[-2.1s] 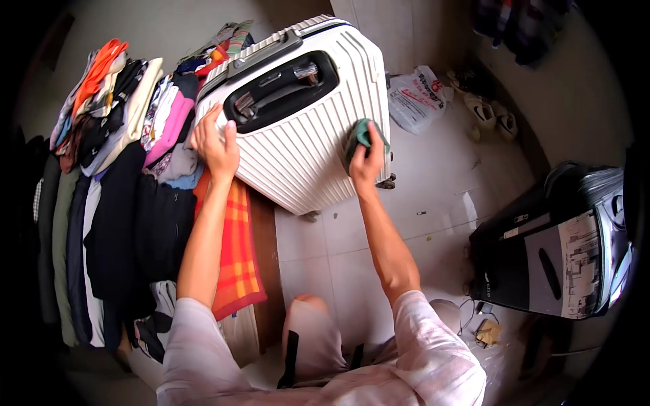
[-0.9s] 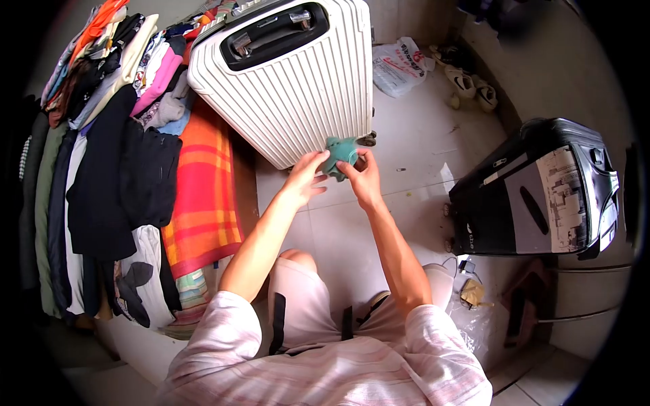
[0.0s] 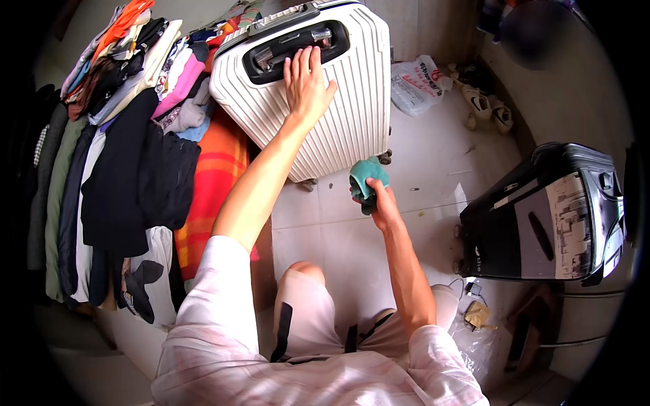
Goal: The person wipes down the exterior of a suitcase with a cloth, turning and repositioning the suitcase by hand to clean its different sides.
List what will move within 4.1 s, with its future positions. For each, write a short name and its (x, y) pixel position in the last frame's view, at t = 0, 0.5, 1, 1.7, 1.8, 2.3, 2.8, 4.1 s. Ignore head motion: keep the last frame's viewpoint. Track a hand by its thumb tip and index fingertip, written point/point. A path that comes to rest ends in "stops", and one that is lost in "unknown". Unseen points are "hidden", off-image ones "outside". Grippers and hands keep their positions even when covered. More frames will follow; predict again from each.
white ribbed hard-shell suitcase: (307, 96) (304, 93) (289, 103) (275, 103) (278, 101) (282, 103) (287, 92) (298, 93)
green cleaning cloth: (368, 182) (370, 176) (374, 142) (263, 84) (265, 83) (327, 68) (344, 60) (353, 63)
left hand: (333, 80)/(317, 48) (324, 89)/(308, 62) (300, 116)/(278, 91) (256, 122)/(208, 111) (248, 120)/(200, 113) (290, 126)/(254, 96) (308, 83)/(285, 47) (302, 70)/(293, 52)
right hand: (368, 180)/(361, 175) (371, 173)/(368, 165) (365, 142)/(392, 131) (259, 109)/(242, 91) (260, 105)/(246, 85) (317, 78)/(324, 53) (331, 73)/(342, 49) (342, 76)/(351, 56)

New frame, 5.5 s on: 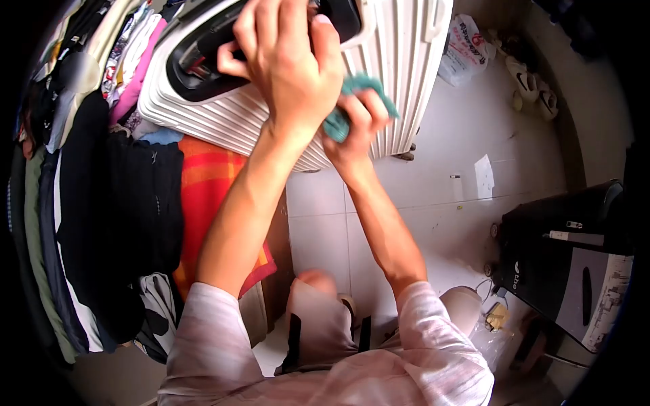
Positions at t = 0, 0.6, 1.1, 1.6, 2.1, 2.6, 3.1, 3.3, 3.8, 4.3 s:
white ribbed hard-shell suitcase: (300, 76) (333, 84) (351, 85) (362, 84) (362, 87) (333, 88) (315, 91) (307, 84) (295, 81) (294, 82)
green cleaning cloth: (357, 104) (396, 116) (406, 128) (416, 126) (395, 141) (374, 142) (356, 159) (330, 138) (330, 126) (326, 137)
left hand: (321, 22)/outside (321, 19)/outside (321, 15)/outside (326, 13)/outside (328, 6)/outside (325, 9)/outside (328, 9)/outside (328, 14)/outside (337, 16)/outside (336, 7)/outside
right hand: (328, 111)/(338, 99) (378, 112)/(394, 110) (394, 124)/(412, 121) (409, 124)/(424, 123) (392, 137)/(404, 138) (367, 142)/(381, 140) (349, 154)/(361, 154) (316, 138)/(334, 133) (320, 127)/(337, 120) (316, 137)/(333, 134)

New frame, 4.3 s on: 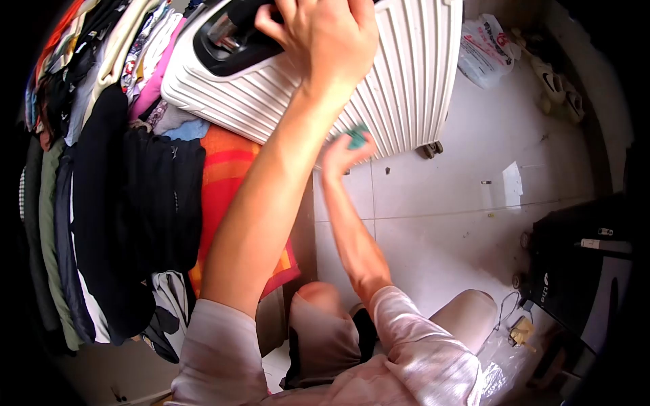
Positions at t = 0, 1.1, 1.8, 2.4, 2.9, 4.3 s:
white ribbed hard-shell suitcase: (320, 69) (325, 69) (330, 57) (329, 53) (381, 76) (387, 102)
green cleaning cloth: (355, 137) (314, 144) (427, 162) (442, 127) (486, 132) (444, 179)
left hand: outside outside (288, 108)/(234, 90) (273, 136)/(273, 125) (325, 198)/(323, 175) (337, 196)/(313, 176)
right hand: (345, 137)/(362, 134) (294, 137)/(311, 131) (428, 162)/(449, 136) (442, 122)/(450, 93) (487, 126)/(490, 98) (440, 176)/(449, 172)

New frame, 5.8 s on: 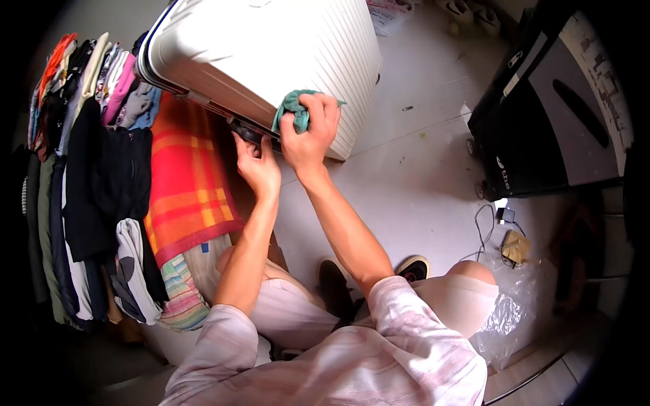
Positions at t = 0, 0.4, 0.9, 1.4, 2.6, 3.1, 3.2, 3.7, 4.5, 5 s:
white ribbed hard-shell suitcase: (279, 61) (271, 66) (310, 45) (308, 28) outside outside outside outside (185, 7) outside
green cleaning cloth: (296, 110) (362, 152) (403, 139) outside outside (162, 17) outside (163, 29) outside (182, 23)
left hand: (267, 136)/(233, 123) (284, 144)/(251, 131) (372, 142)/(320, 113) (383, 132)/(329, 114) (273, 109)/(228, 100) (282, 114)/(230, 100) (281, 113)/(230, 98) (272, 108)/(220, 101) (263, 129)/(252, 105) (208, 97)/(212, 75)
right hand: (293, 117)/(304, 104) (364, 143)/(367, 142) (401, 133)/(407, 125) outside outside (177, 36)/(150, 17) outside (168, 41)/(149, 32) (174, 23)/(143, 11) (190, 50)/(163, 31)

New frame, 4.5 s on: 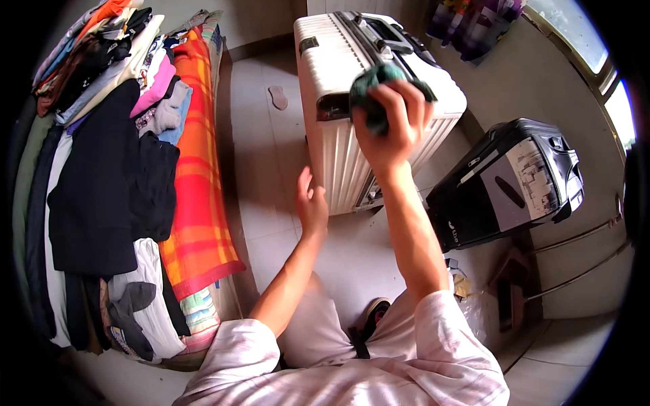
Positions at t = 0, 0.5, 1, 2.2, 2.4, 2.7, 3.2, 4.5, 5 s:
white ribbed hard-shell suitcase: (371, 104) (377, 98) (395, 92) (405, 99) (406, 99) (408, 102) (408, 104) (386, 88) (381, 92)
green cleaning cloth: (380, 93) (353, 106) (355, 148) (416, 94) (421, 124) (437, 94) (447, 85) (423, 98) (371, 108)
left hand: (317, 189)/(307, 167) (296, 153)/(300, 135) (364, 71)/(371, 70) (372, 87)/(378, 75) (376, 84)/(381, 70) (374, 91)/(381, 68) (375, 89)/(375, 68) (364, 84)/(373, 62) (351, 69)/(364, 64)
right hand: (359, 108)/(369, 95) (339, 124)/(345, 105) (340, 156)/(343, 147) (401, 104)/(413, 90) (412, 130)/(419, 121) (429, 100)/(441, 90) (434, 89)/(450, 81) (420, 99)/(432, 94) (350, 120)/(358, 108)

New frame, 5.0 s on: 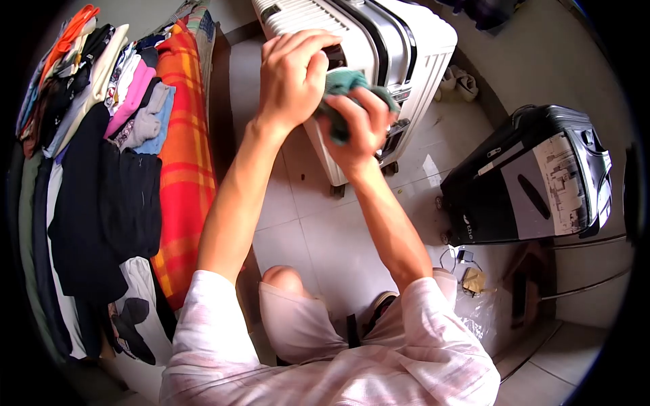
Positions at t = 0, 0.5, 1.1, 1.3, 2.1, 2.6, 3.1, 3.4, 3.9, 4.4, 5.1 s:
white ribbed hard-shell suitcase: (361, 76) (362, 71) (362, 68) (364, 65) (365, 76) (372, 75) (383, 79) (387, 80) (379, 84) (365, 90) (334, 87)
green cleaning cloth: (351, 98) (349, 118) (353, 84) (351, 147) (343, 86) (356, 112) (401, 148) (391, 115) (393, 125) (397, 110) (362, 139)
left hand: (316, 50)/(335, 41) (322, 61)/(336, 41) (321, 55)/(335, 37) (322, 50)/(336, 32) (324, 47)/(339, 30) (326, 43)/(336, 26) (325, 42)/(336, 23) (324, 41)/(331, 26) (313, 45)/(320, 30) (316, 44)/(318, 33) (288, 124)/(280, 120)
right hand: (327, 114)/(331, 101) (329, 127)/(337, 116) (322, 89)/(326, 81) (338, 148)/(340, 144) (318, 92)/(319, 83) (344, 119)/(352, 113) (403, 148)/(412, 147) (384, 116)/(393, 113) (383, 127)/(392, 121) (400, 107)/(406, 101) (355, 145)/(364, 135)

